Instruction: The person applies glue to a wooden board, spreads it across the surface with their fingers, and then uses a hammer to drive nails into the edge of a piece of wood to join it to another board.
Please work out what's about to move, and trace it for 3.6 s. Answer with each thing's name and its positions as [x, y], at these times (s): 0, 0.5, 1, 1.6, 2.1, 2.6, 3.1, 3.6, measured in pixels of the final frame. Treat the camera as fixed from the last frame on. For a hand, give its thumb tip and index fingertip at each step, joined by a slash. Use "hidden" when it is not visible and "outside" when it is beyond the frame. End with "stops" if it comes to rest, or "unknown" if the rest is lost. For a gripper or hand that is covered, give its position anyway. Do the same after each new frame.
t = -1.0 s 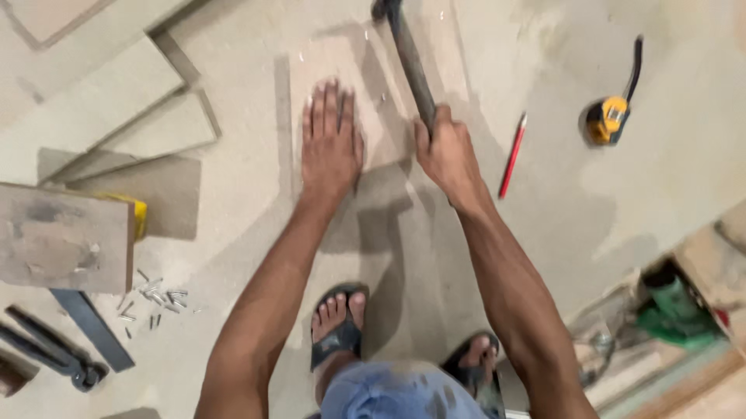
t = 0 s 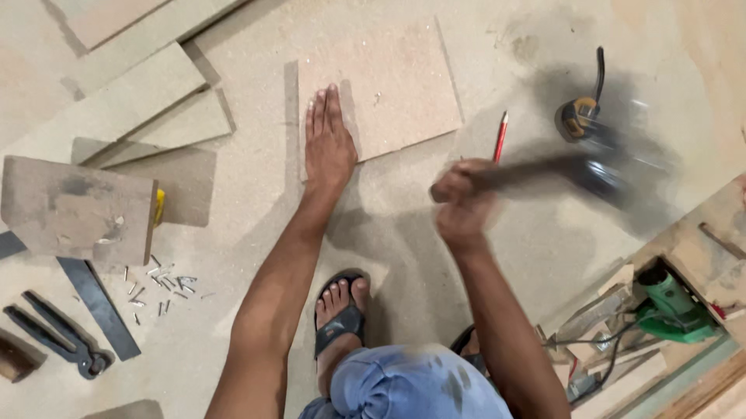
wooden-handled hammer: [534, 172] [459, 135] [419, 126] [552, 177] [550, 203] [537, 199] [530, 209] [530, 209]
square wooden board: [375, 95] [375, 95] [375, 95] [366, 112] [357, 105] [366, 101] [373, 104] [358, 168]
left hand: [339, 126]/[329, 87] [337, 128]/[330, 89] [334, 123]/[329, 85] [400, 147]/[392, 100] [459, 126]/[443, 78] [319, 180]/[292, 131] [296, 181]/[264, 156] [244, 167]/[202, 142]
right hand: [455, 172]/[458, 164] [421, 176]/[428, 170] [410, 171]/[421, 166] [528, 195]/[520, 206] [532, 218]/[515, 224] [529, 192]/[539, 189] [470, 150]/[500, 103] [473, 138]/[506, 103]

